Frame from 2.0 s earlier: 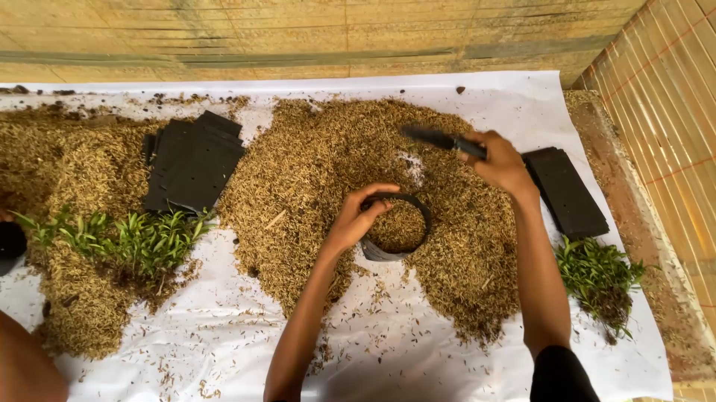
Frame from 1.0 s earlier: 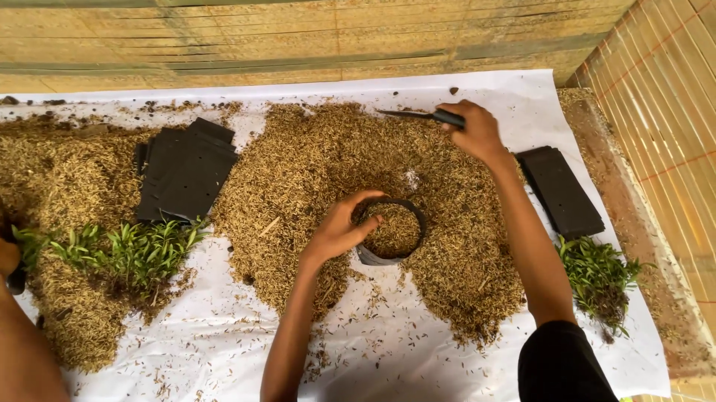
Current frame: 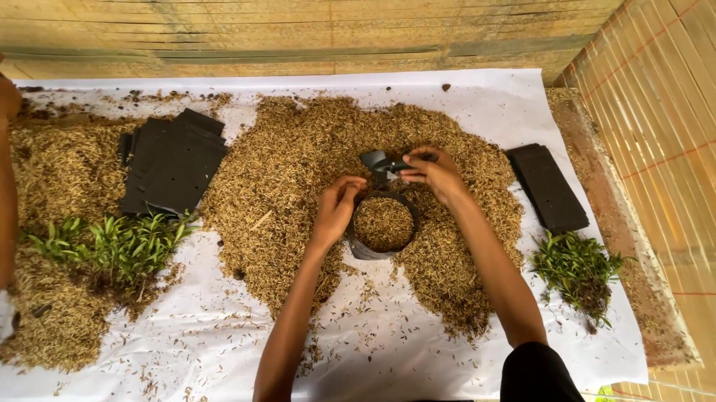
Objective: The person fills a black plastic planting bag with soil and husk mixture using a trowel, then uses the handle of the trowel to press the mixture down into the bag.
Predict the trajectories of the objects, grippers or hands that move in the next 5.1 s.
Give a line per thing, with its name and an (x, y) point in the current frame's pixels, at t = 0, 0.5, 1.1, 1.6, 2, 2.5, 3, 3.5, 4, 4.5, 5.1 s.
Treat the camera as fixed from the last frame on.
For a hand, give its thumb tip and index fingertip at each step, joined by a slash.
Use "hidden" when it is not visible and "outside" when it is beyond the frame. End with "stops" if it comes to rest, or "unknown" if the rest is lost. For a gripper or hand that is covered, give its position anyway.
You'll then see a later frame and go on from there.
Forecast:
dark garden trowel: (387, 165) (410, 170) (444, 190) (429, 228) (427, 231) (427, 240) (438, 235) (435, 170) (392, 171) (434, 184) (426, 210)
left hand: (353, 189)/(366, 183) (353, 186)/(368, 183) (349, 192)/(377, 186) (360, 189)/(393, 186) (366, 186)/(391, 184) (369, 184)/(396, 186) (363, 186)/(390, 186) (332, 182)/(356, 178) (331, 181)/(351, 177) (341, 182)/(361, 179) (353, 183)/(389, 183)
right hand: (405, 162)/(409, 158) (427, 154)/(425, 163) (485, 175)/(478, 180) (460, 221)/(452, 225) (462, 230)/(454, 232) (465, 236)/(457, 238) (475, 239)/(473, 231) (458, 175)/(457, 170) (410, 166)/(406, 167) (477, 181)/(468, 184) (466, 192)/(456, 195)

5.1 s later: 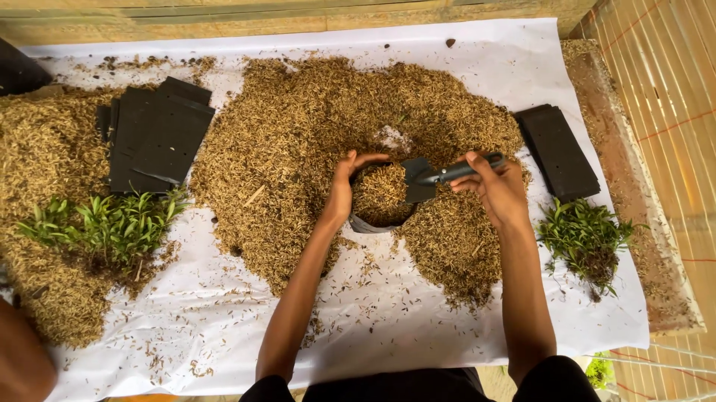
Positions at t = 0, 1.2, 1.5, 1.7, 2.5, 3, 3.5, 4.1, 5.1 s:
dark garden trowel: (428, 179) (437, 175) (447, 168) (454, 168) (460, 183) (439, 129) (401, 138) (439, 175) (446, 182)
left hand: (350, 151)/(389, 150) (345, 153)/(384, 156) (349, 151)/(388, 155) (351, 150)/(392, 155) (349, 153)/(387, 159) (343, 151)/(381, 151) (320, 153)/(362, 152) (339, 153)/(375, 154) (341, 154)/(379, 150)
right hand: (471, 158)/(460, 161) (484, 147)/(475, 153) (495, 147)/(485, 150) (501, 147)/(491, 154) (506, 170)/(495, 168) (472, 119)/(465, 123) (431, 122)/(426, 130) (493, 158)/(479, 162) (500, 175)/(486, 176)

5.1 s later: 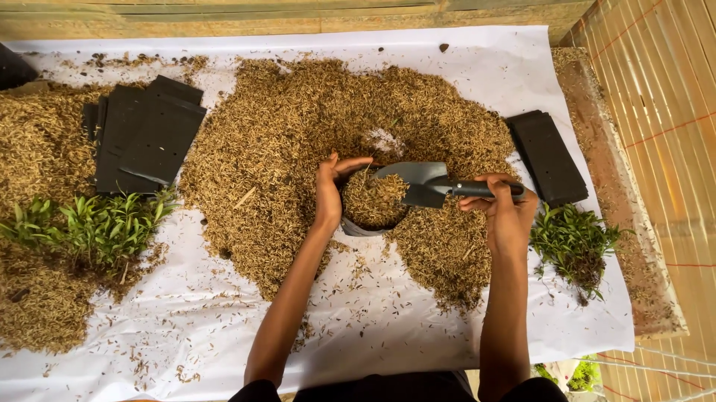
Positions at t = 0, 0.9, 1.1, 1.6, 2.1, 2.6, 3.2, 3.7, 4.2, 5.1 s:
dark garden trowel: (439, 185) (454, 169) (414, 168) (371, 181) (422, 193) (442, 195) (423, 208) (399, 222) (399, 215) (394, 178)
left hand: (334, 156)/(371, 152) (352, 164)/(374, 149) (363, 163)/(363, 146) (341, 173)/(335, 160) (364, 148)/(374, 143) (340, 156)/(370, 158) (338, 154)/(370, 159) stops
right hand: (492, 180)/(478, 181) (503, 186)/(495, 175) (456, 193)/(455, 178) (382, 196)/(374, 170) (400, 198)/(398, 188) (415, 198)/(415, 191) (397, 213)/(398, 202) (380, 224)/(376, 214) (373, 216)/(374, 205) (377, 179)/(379, 168)

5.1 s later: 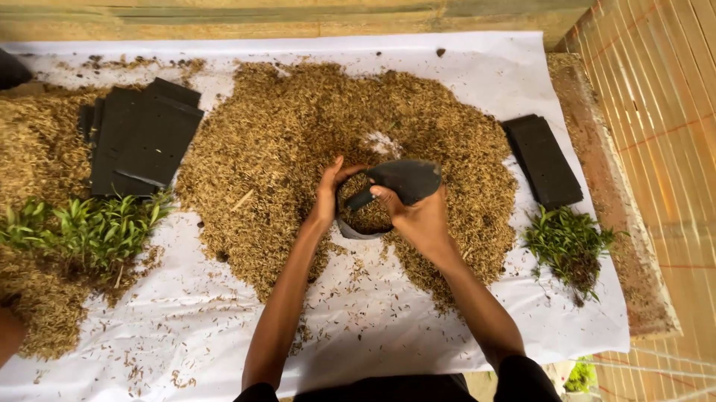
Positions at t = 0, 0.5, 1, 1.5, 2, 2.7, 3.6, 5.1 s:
dark garden trowel: (394, 183) (374, 173) (378, 167) (395, 149) (412, 148) (389, 152) (376, 166) (395, 182)
left hand: (333, 158)/(366, 163) (331, 159)/(358, 163) (344, 158)/(359, 156) (351, 157)/(357, 149) (357, 165)/(363, 155) (347, 161)/(366, 159) (339, 160)/(367, 162) (353, 172)/(366, 171)
right hand: (376, 184)/(379, 173) (359, 187)/(363, 175) (362, 180)/(365, 165) (384, 156)/(387, 148) (390, 151)/(393, 144) (370, 161)/(374, 149) (361, 172)/(363, 164) (377, 182)/(379, 178)

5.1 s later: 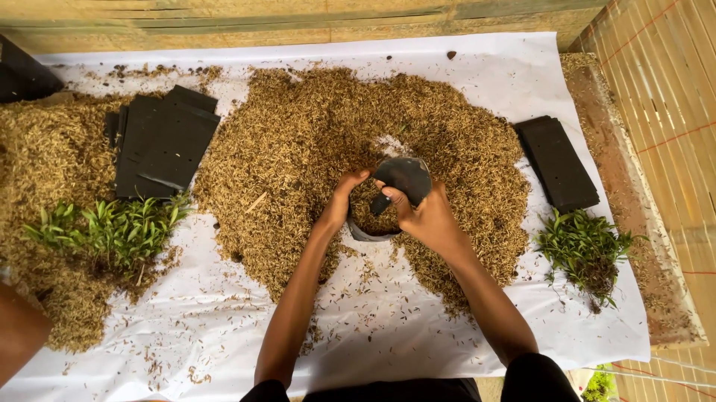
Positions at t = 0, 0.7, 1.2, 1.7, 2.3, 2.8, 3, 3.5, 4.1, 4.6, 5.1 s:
dark garden trowel: (398, 182) (389, 181) (372, 190) (389, 200) (412, 199) (442, 179) (447, 172) (433, 161) (429, 171) (418, 151) (403, 155)
left hand: (358, 174)/(372, 172) (345, 158)/(369, 162) (345, 157)/(363, 161) (352, 159)/(386, 163) (360, 162)/(387, 163) (366, 164)/(380, 160) (364, 165)/(373, 160) (363, 165)/(368, 163) (372, 167)/(383, 165) (367, 169)/(370, 162) (371, 166)/(369, 157)
right hand: (381, 182)/(383, 178) (369, 185)/(367, 180) (356, 199)/(355, 190) (375, 201)/(373, 190) (399, 205)/(393, 197) (420, 178)/(410, 177) (423, 173)/(411, 177) (411, 169)/(405, 165) (408, 169)/(398, 168) (400, 157)/(395, 158) (387, 164)/(387, 171)

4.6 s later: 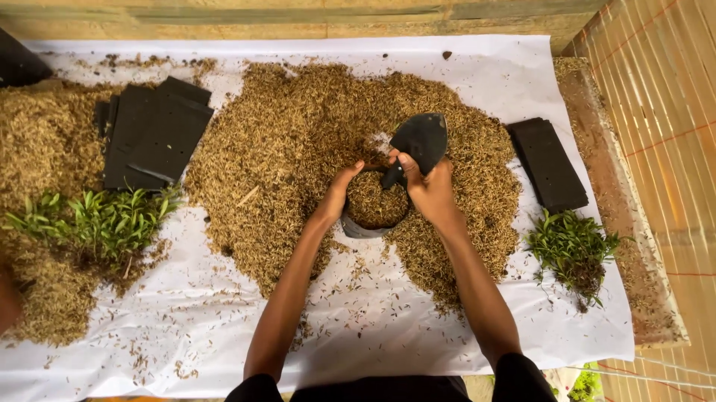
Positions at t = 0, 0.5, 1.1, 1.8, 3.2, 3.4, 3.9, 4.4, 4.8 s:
dark garden trowel: (415, 146) (399, 150) (396, 147) (364, 160) (451, 184) (407, 183) (397, 162) (464, 115) (402, 154)
left hand: (364, 163)/(366, 157) (367, 161)/(365, 153) (358, 162)/(359, 155) (352, 158)/(362, 155) (356, 160)/(362, 155) (363, 163)/(367, 157) (355, 163)/(366, 158) (344, 160)/(376, 161) (362, 163)/(375, 156)
right hand: (397, 152)/(391, 153) (384, 159)/(383, 165) (374, 157)/(371, 156) (357, 177)/(358, 181) (423, 178)/(420, 167) (390, 186)/(390, 177) (381, 173)/(375, 171) (448, 135)/(459, 112) (414, 161)/(424, 152)

